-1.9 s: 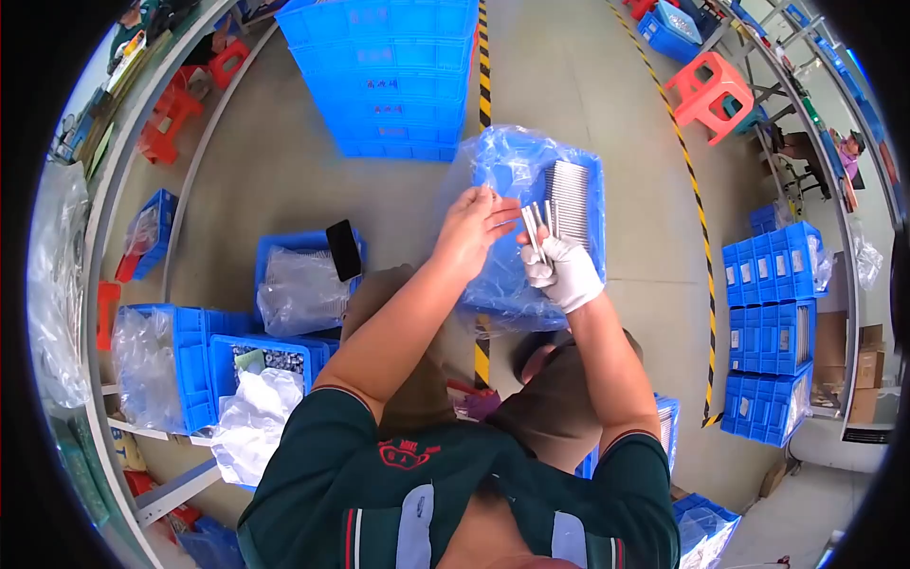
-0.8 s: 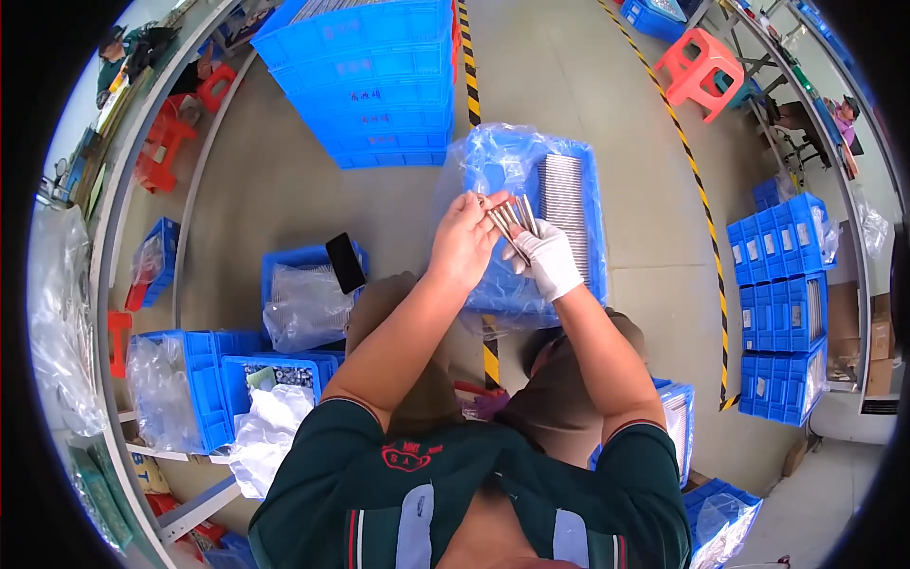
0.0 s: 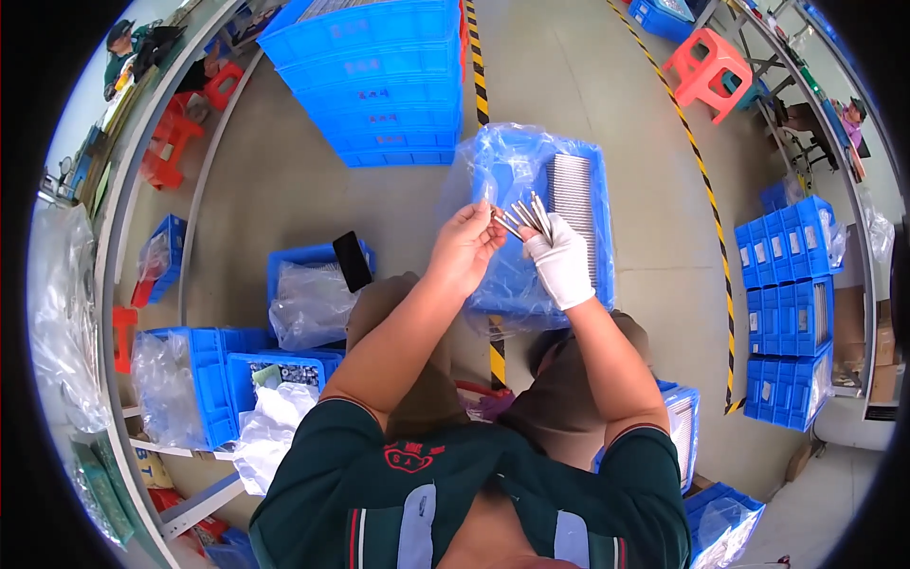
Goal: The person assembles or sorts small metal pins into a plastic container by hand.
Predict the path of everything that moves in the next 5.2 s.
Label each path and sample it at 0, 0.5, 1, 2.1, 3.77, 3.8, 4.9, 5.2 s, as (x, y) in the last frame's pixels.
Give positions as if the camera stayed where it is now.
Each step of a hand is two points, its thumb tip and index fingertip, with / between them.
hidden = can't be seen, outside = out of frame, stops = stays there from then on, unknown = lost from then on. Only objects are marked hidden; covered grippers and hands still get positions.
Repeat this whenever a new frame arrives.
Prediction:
bunch of metal pins: (526, 220) (534, 220) (532, 226) (523, 237) (522, 240) (522, 241) (523, 254) (523, 255)
left hand: (481, 202)/(492, 211) (503, 215)/(507, 220) (501, 217)/(503, 221) (501, 226)/(504, 230) (498, 221)/(508, 220) (499, 222)/(510, 221) (503, 218)/(508, 225) (501, 224)/(504, 229)
right hand: (524, 232)/(528, 230) (531, 231)/(539, 230) (531, 237)/(541, 238) (523, 246)/(529, 254) (526, 246)/(533, 249) (526, 247)/(534, 250) (528, 253)/(519, 272) (527, 255)/(517, 274)

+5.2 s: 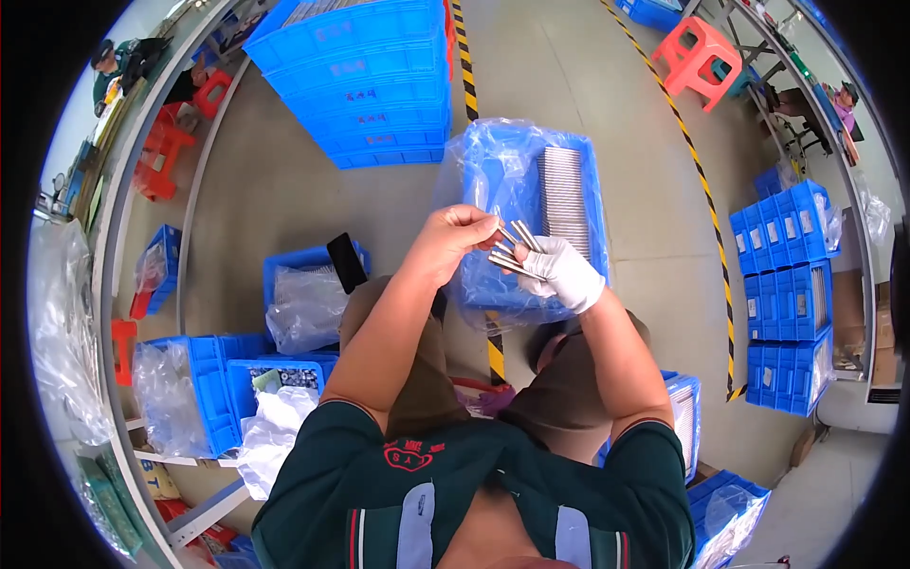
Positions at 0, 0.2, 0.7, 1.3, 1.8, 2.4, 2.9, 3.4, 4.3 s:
bunch of metal pins: (515, 249) (512, 250) (515, 254) (509, 254) (506, 257) (503, 261) (528, 226) (526, 226) (512, 269)
left hand: (492, 219)/(495, 224) (491, 223)/(494, 226) (495, 229)/(497, 233) (493, 228)/(496, 229) (492, 233)/(494, 229) (493, 231)/(496, 231) (470, 193)/(478, 199) (506, 206)/(526, 202) (524, 217)/(515, 218)
right hand: (519, 249)/(510, 268) (516, 252)/(510, 270) (516, 254)/(515, 267) (511, 253)/(509, 276) (506, 253)/(510, 275) (499, 262)/(507, 281) (531, 229)/(516, 250) (520, 202)/(522, 195) (498, 264)/(491, 274)

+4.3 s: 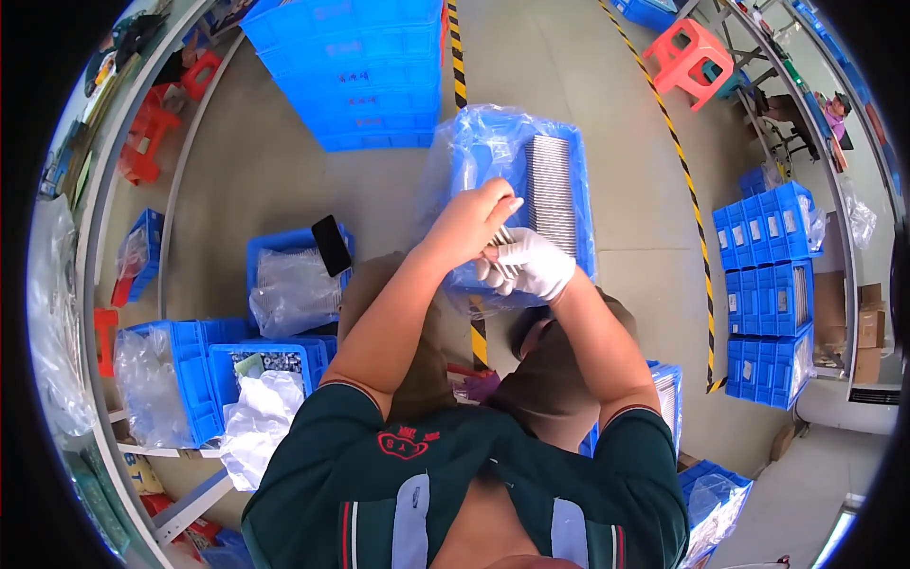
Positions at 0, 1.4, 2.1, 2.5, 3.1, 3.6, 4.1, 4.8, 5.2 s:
bunch of metal pins: (502, 252) (524, 214) (520, 221) (516, 223) (523, 215) (506, 224) (508, 222) (504, 238) (501, 239)
left hand: (515, 201)/(506, 202) (491, 203)/(492, 209) (493, 211)/(498, 214) (499, 205)/(501, 209) (505, 210)/(507, 212) (488, 198)/(493, 205) (494, 206)/(497, 211) (489, 206)/(490, 212) (486, 204)/(488, 207)
right hand: (489, 245)/(481, 256) (520, 219)/(526, 217) (516, 227)/(521, 239) (516, 223)/(520, 242) (514, 222)/(524, 229) (513, 224)/(511, 239) (509, 224)/(522, 232) (506, 229)/(508, 248) (502, 232)/(504, 252)

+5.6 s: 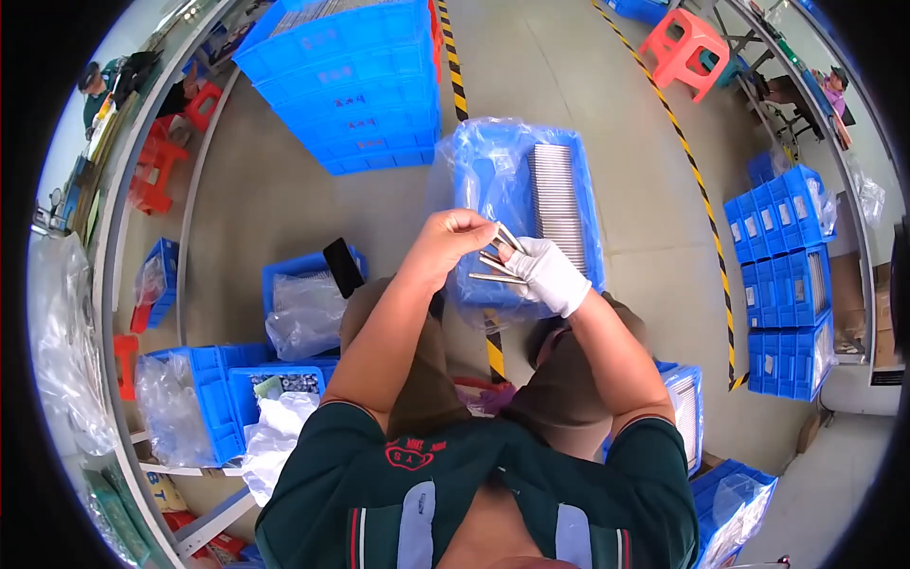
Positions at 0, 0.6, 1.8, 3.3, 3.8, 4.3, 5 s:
bunch of metal pins: (502, 257) (499, 266) (549, 195) hidden hidden hidden hidden
left hand: (490, 225)/(492, 228) (490, 232)/(495, 231) (490, 206)/(501, 220) (482, 204)/(492, 218) (479, 205)/(490, 219) (481, 206)/(492, 221) (466, 195)/(470, 202)
right hand: (500, 248)/(505, 268) (497, 258)/(499, 277) (537, 204)/(542, 202) (572, 202)/(574, 206) (536, 213)/(533, 201) (547, 211)/(545, 203) (651, 433)/(649, 432)

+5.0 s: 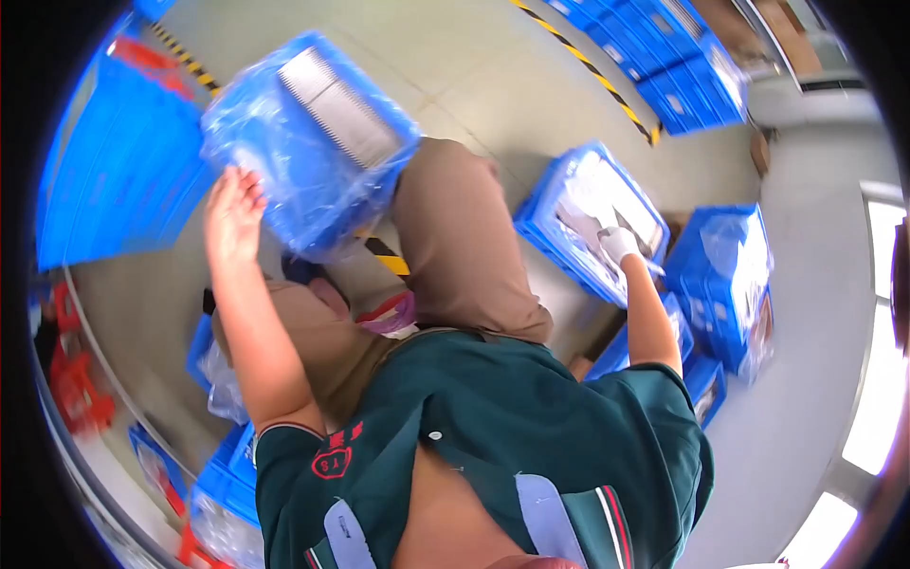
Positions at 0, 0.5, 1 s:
right hand: (600, 234)/(599, 234) (597, 250)/(599, 241) (606, 260)/(612, 258)

